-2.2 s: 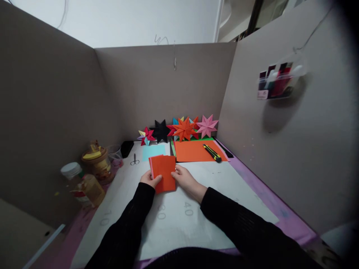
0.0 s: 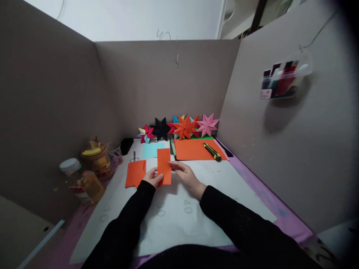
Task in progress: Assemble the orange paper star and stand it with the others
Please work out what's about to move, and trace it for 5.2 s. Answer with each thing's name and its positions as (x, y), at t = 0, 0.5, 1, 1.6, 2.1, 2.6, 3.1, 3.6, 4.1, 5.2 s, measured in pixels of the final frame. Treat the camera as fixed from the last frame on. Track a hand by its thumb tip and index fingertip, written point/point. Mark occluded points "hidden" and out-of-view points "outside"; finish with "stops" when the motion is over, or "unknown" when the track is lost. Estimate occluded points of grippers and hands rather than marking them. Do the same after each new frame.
single orange paper strip: (164, 166) (168, 164) (175, 157) (175, 158) (175, 158) (174, 160) (169, 174) (171, 174) (168, 172) (171, 174)
right hand: (175, 170)/(169, 164) (170, 175)/(169, 176) (174, 167)/(175, 171) (173, 167)/(176, 169) (173, 166)/(177, 170) (176, 166)/(179, 158) (171, 173)/(173, 174) stops

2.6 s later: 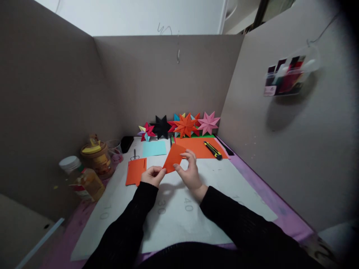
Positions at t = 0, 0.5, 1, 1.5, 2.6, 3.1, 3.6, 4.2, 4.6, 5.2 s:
single orange paper strip: (174, 158) (170, 173) (171, 172) (169, 171) (172, 172) (173, 172) (171, 176) (173, 179) (174, 181) (174, 183)
right hand: (176, 164)/(180, 156) (172, 171)/(174, 173) (173, 170)/(173, 172) (170, 171)/(173, 174) (172, 169)/(173, 173) (171, 169)/(172, 171) (170, 172)/(170, 173) (168, 173)/(169, 175) (168, 174)/(171, 177) (169, 175)/(171, 178)

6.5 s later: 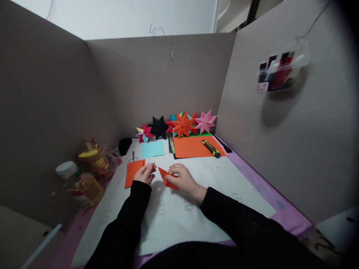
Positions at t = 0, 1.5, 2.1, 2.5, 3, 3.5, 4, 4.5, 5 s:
single orange paper strip: (168, 179) (172, 176) (173, 173) (171, 176) (172, 178) (165, 175) (165, 179) (167, 181) (170, 180)
left hand: (154, 164)/(153, 165) (168, 174)/(167, 178) (167, 173)/(167, 175) (166, 171)/(164, 175) (167, 172)/(165, 176) (161, 169)/(160, 171) (148, 163)/(149, 166) (160, 169)/(160, 171) (160, 167)/(160, 169)
right hand: (166, 176)/(168, 180) (170, 170)/(172, 174) (171, 167)/(174, 172) (167, 172)/(170, 175) (169, 170)/(170, 174) (167, 174)/(168, 179) (167, 176)/(168, 181) (167, 175)/(168, 179) (168, 173)/(170, 178)

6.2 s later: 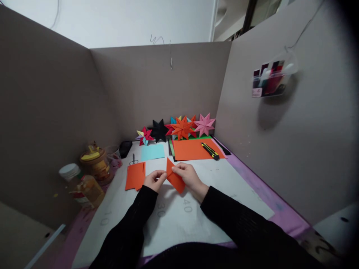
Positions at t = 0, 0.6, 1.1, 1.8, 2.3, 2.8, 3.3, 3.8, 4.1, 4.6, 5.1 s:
single orange paper strip: (176, 178) (170, 188) (171, 177) (173, 185) (173, 187) (167, 183) (168, 183) (162, 180) (162, 178) (167, 183) (167, 178)
left hand: (166, 174)/(166, 173) (154, 166)/(153, 169) (166, 174)/(165, 174) (164, 175)/(166, 173) (163, 177)/(165, 175) (166, 174)/(164, 171) (164, 174)/(165, 177) (157, 169)/(158, 173) (155, 167)/(154, 171) (167, 174)/(165, 175) (167, 175)/(165, 176)
right hand: (173, 168)/(174, 172) (167, 179)/(169, 182) (171, 171)/(171, 173) (172, 174)/(172, 172) (177, 172)/(175, 174) (172, 174)/(170, 178) (171, 175)/(170, 174) (174, 170)/(175, 173) (171, 170)/(171, 170) (171, 179)/(172, 182) (171, 174)/(172, 176)

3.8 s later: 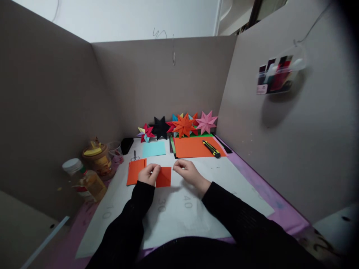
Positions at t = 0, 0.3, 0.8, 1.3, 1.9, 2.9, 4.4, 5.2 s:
single orange paper strip: (163, 176) (163, 174) (168, 179) (168, 175) (168, 175) (168, 177) (172, 172) (160, 171)
left hand: (158, 166)/(159, 169) (156, 163)/(155, 168) (168, 171)/(166, 172) (168, 171)/(166, 172) (170, 172)/(167, 172) (163, 167)/(162, 175) (167, 171)/(161, 168) (161, 166)/(155, 165)
right hand: (175, 167)/(176, 170) (172, 167)/(172, 167) (172, 175)/(173, 178) (172, 170)/(172, 173) (172, 169)/(174, 175) (172, 171)/(173, 176) (174, 166)/(176, 171) (199, 149)/(200, 147)

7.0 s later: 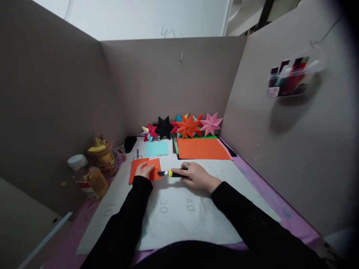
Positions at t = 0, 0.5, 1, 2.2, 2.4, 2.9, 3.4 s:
single orange paper strip: (154, 169) (161, 173) (162, 174) (165, 179) (160, 172) (156, 169) (154, 169)
yellow and black utility knife: (175, 173) (179, 166) (182, 164) (186, 162) (187, 162) (191, 152) (180, 168)
left hand: (153, 165)/(147, 164) (162, 168)/(155, 164) (163, 169)/(156, 164) (168, 173)/(160, 166) (162, 168)/(154, 164) (156, 164)/(149, 163) (152, 164)/(147, 163)
right hand: (182, 178)/(173, 170) (185, 173)/(176, 163) (187, 170)/(179, 161) (191, 166)/(184, 157) (191, 167)/(184, 158) (192, 160)/(189, 151) (184, 174)/(176, 163)

